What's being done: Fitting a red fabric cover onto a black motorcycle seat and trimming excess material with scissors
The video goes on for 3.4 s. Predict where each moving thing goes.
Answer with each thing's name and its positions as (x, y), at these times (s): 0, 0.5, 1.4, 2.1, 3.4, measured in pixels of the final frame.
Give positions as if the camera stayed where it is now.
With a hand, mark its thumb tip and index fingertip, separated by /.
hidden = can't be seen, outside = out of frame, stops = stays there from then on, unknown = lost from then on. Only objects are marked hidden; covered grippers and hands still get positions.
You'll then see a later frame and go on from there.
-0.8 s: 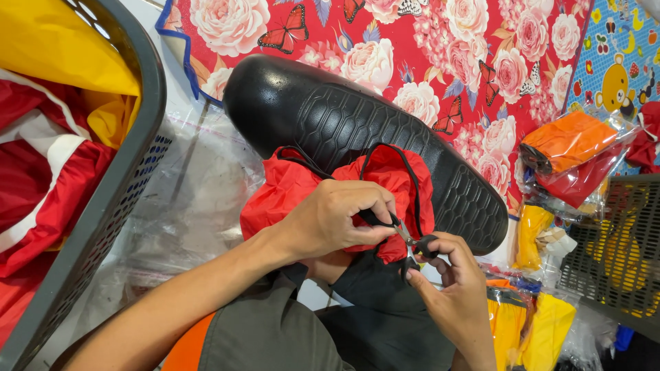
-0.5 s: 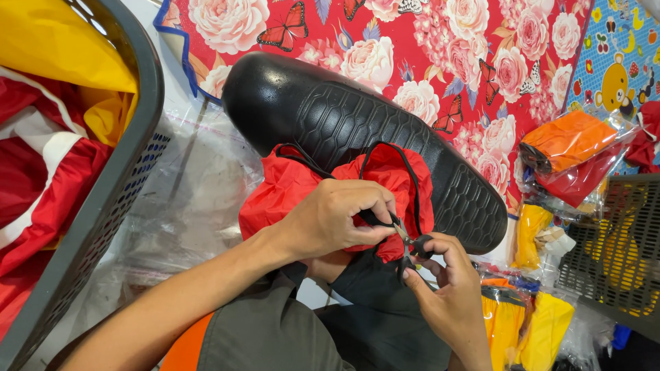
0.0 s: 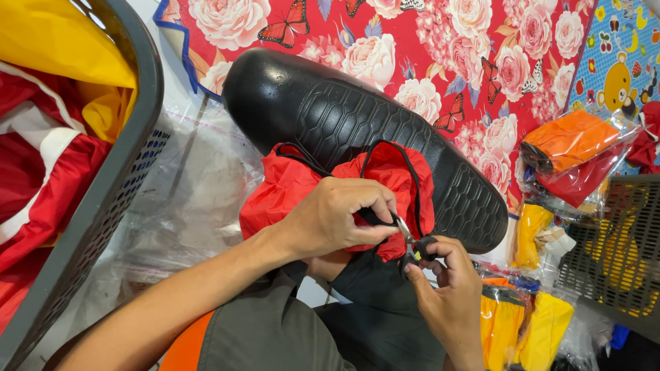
red fabric seat cover with black trim: (335, 192) (335, 191) (337, 192) (338, 187) (348, 165)
small black-handled scissors: (411, 248) (434, 248) (514, 237) (469, 221) hidden
left hand: (387, 231)/(377, 222) (389, 228)/(380, 218) (314, 141)/(319, 127) (308, 143)/(318, 135) (300, 175)/(306, 153)
right hand: (409, 269)/(423, 252) (428, 269)/(447, 249) (510, 240)/(517, 241) (439, 237)/(449, 236) (481, 243)/(487, 243)

